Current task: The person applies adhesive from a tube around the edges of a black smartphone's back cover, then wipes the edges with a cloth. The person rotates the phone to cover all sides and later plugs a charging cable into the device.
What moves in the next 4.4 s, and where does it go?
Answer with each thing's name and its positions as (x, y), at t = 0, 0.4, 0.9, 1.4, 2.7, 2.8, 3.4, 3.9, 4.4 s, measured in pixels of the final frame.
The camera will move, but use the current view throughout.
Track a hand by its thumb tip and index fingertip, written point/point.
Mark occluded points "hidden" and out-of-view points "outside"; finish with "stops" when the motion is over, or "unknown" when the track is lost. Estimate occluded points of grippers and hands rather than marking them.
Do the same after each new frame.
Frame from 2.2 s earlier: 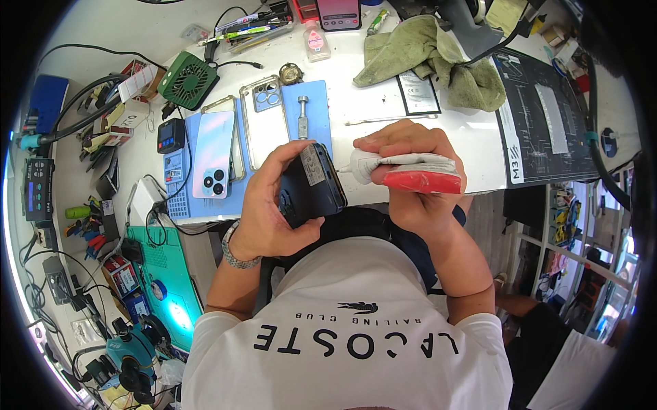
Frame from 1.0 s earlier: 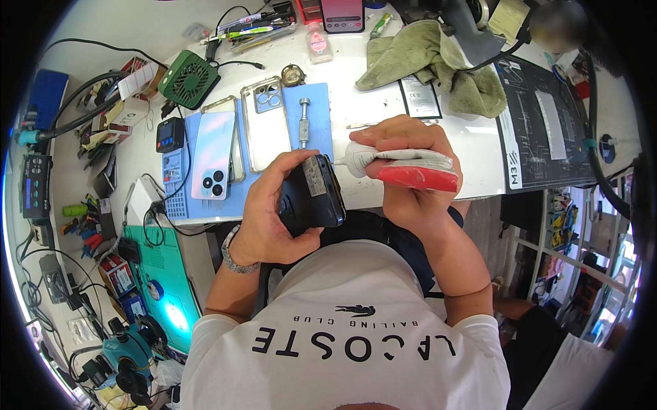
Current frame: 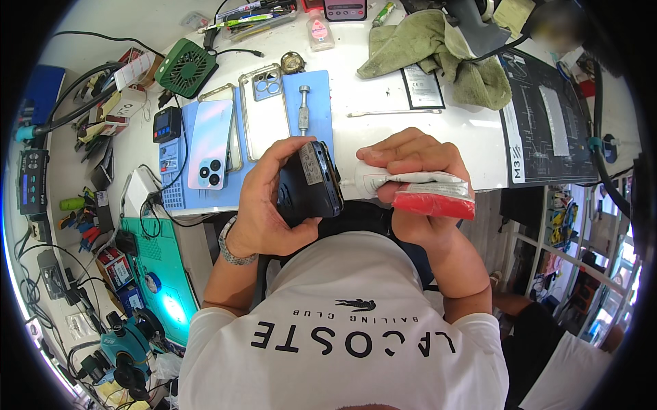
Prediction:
dark blue-black smartphone: (310, 184) (309, 184) (308, 184) (308, 184) (305, 176) (300, 174) (318, 184) (319, 186) (317, 180)
white and red adhesive tube: (416, 190) (417, 191) (414, 179) (418, 193) (427, 208) (437, 197) (431, 149) (421, 159) (417, 160)
left hand: (312, 213)/(308, 139) (312, 214)/(305, 138) (312, 216)/(306, 138) (311, 214)/(304, 137) (311, 210)/(300, 133) (315, 203)/(294, 128) (341, 205)/(313, 135) (345, 214)/(315, 134) (342, 212)/(309, 130)
right hand: (373, 185)/(393, 165) (375, 186)/(393, 166) (369, 172)/(389, 153) (372, 190)/(392, 170) (380, 212)/(406, 185) (394, 205)/(421, 174) (395, 139)/(406, 127) (384, 145)/(397, 133) (383, 151)/(394, 132)

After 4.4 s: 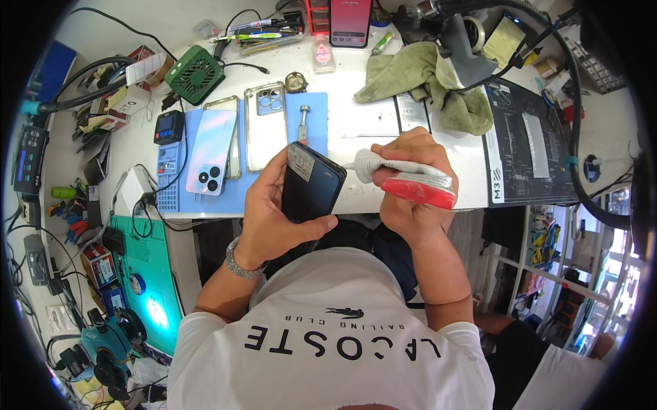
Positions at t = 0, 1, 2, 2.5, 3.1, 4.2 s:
dark blue-black smartphone: (312, 193) (319, 197) (316, 188) (296, 152) (298, 156) (324, 190)
white and red adhesive tube: (404, 176) (407, 184) (392, 197) (380, 216) (380, 215) (415, 176)
left hand: (333, 223)/(308, 146) (336, 221)/(313, 152) (327, 178)/(318, 143) (301, 129)/(301, 123) (306, 133)/(303, 122) (348, 210)/(318, 142)
right hand: (375, 168)/(386, 151) (368, 170)/(395, 158) (353, 185)/(377, 175) (356, 204)/(371, 194) (355, 204)/(367, 191) (387, 163)/(402, 150)

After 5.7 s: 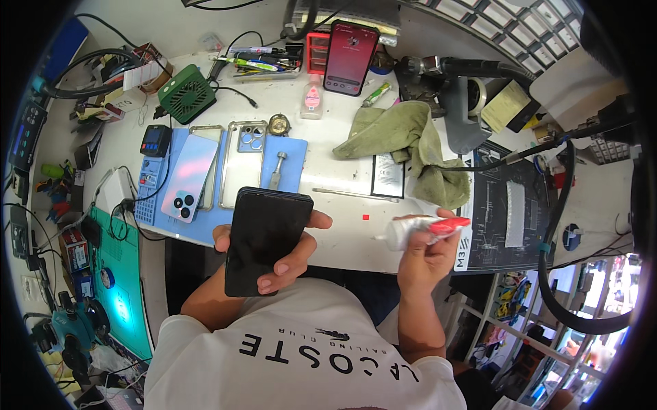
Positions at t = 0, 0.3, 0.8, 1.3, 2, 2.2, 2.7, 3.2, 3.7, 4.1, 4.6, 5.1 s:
dark blue-black smartphone: (265, 240) (288, 228) (303, 227) (315, 232) (319, 225) (317, 227) (332, 232) (370, 237) (354, 224) (330, 181) (304, 193) (305, 204)
white and red adhesive tube: (424, 230) (472, 228) (458, 224) stops
left hand: (215, 245)/(335, 221) (242, 210)/(354, 206) (264, 218)/(332, 194) (277, 238)/(313, 193) (302, 209)/(315, 194) (302, 214)/(313, 194) (320, 221)/(331, 191) (370, 242)/(375, 206) (332, 245)/(326, 219) (252, 193)/(285, 164) (262, 166)/(288, 156) (286, 181)/(304, 161)
right hand: (421, 234)/(443, 212) (474, 219)/(484, 215) (467, 237)/(468, 216) (332, 216)/(332, 200) (329, 210)/(337, 200) (329, 217)/(339, 206) (337, 220)/(349, 206) (367, 232)/(387, 216) (395, 205)/(405, 187) (379, 190)/(383, 183) (336, 220)/(340, 207) (338, 218)/(347, 187)

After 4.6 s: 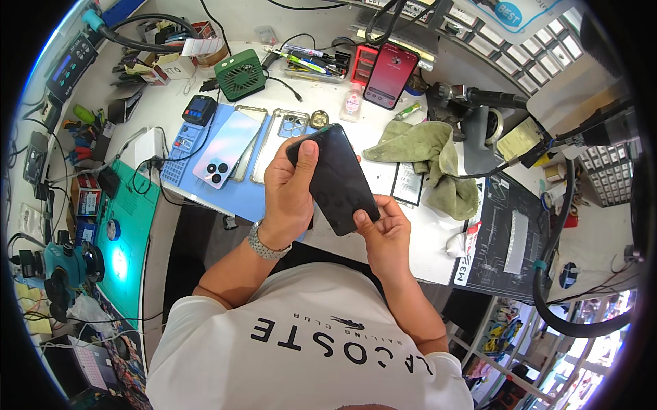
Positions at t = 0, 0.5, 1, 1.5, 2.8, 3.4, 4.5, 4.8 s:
dark blue-black smartphone: (335, 178) (335, 186) (358, 208) (369, 205) (359, 199) (348, 177) (350, 186) (346, 184)
left hand: (308, 143)/(329, 142) (326, 160)/(341, 149) (361, 214)/(357, 203) (346, 219)/(346, 203) (338, 197)/(339, 185) (342, 187)/(342, 171) (363, 188)/(360, 173) (359, 187)/(357, 170)
right hand: (356, 210)/(361, 201) (361, 205)/(373, 180) (375, 197)/(387, 183) (382, 206)/(390, 187) (386, 203)/(392, 196) (370, 198)/(383, 191) (372, 193)/(370, 185) (365, 191)/(367, 186)

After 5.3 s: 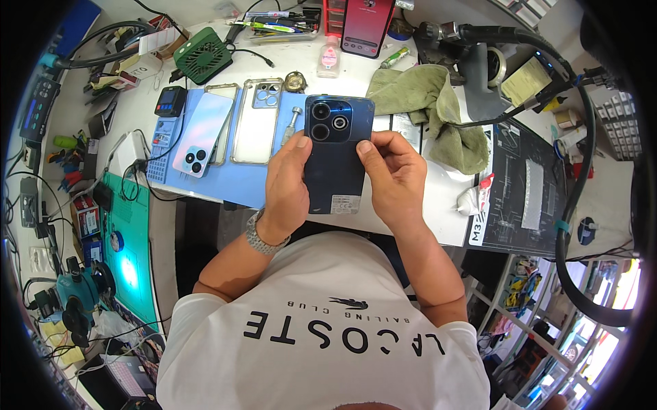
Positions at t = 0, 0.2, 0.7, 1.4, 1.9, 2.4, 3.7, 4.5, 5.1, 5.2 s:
dark blue-black smartphone: (336, 154) (334, 154) (349, 167) (316, 165) (344, 203) (346, 167) (328, 161) (326, 165) (340, 178) (336, 178)
left hand: (311, 138)/(331, 138) (306, 134)/(324, 152) (322, 143)/(328, 173) (279, 138)/(317, 135) (331, 172)/(357, 170) (330, 168)/(346, 152) (307, 166)/(306, 149) (321, 165)/(314, 141) (324, 161)/(327, 142) (317, 164)/(322, 145)
right hand: (359, 147)/(357, 142) (357, 148)/(357, 141) (351, 138)/(356, 129) (327, 155)/(332, 139) (363, 201)/(364, 170) (402, 137)/(367, 125) (361, 166)/(365, 156) (347, 174)/(355, 165) (352, 166)/(363, 158) (349, 170)/(360, 159)

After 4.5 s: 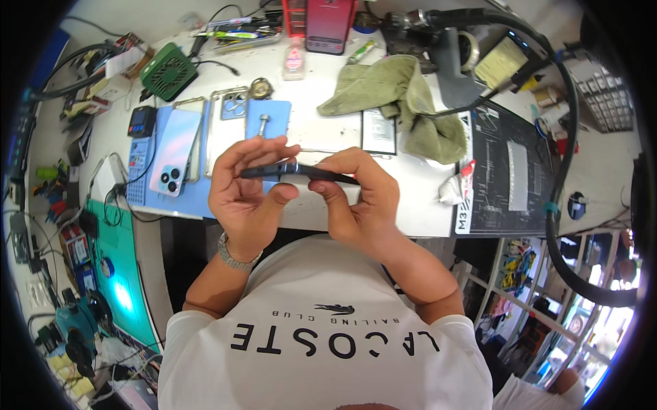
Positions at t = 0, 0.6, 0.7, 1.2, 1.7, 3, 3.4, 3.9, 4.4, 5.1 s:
dark blue-black smartphone: (298, 172) (313, 184) (309, 185) (304, 180) (302, 179) (296, 177) (308, 183) stops
white and red adhesive tube: (457, 183) (457, 183) (457, 183) (457, 183) (457, 183) (465, 197) (436, 195) (395, 189) (391, 189) (382, 195)
left hand: (292, 173)/(283, 149) (294, 170)/(296, 149) (288, 172)/(292, 152) (286, 181)/(290, 160) (281, 169)/(288, 148) (303, 178)/(295, 160) (317, 179)/(312, 164) (329, 187)/(321, 168) stops
right hand: (321, 179)/(327, 169) (324, 171)/(335, 161) (322, 175)/(332, 163) (321, 184)/(328, 168) (317, 187)/(324, 171) (453, 189)/(467, 182) (405, 195)/(421, 167) (345, 180)/(375, 160) (341, 181)/(370, 160) (333, 197)/(363, 163)

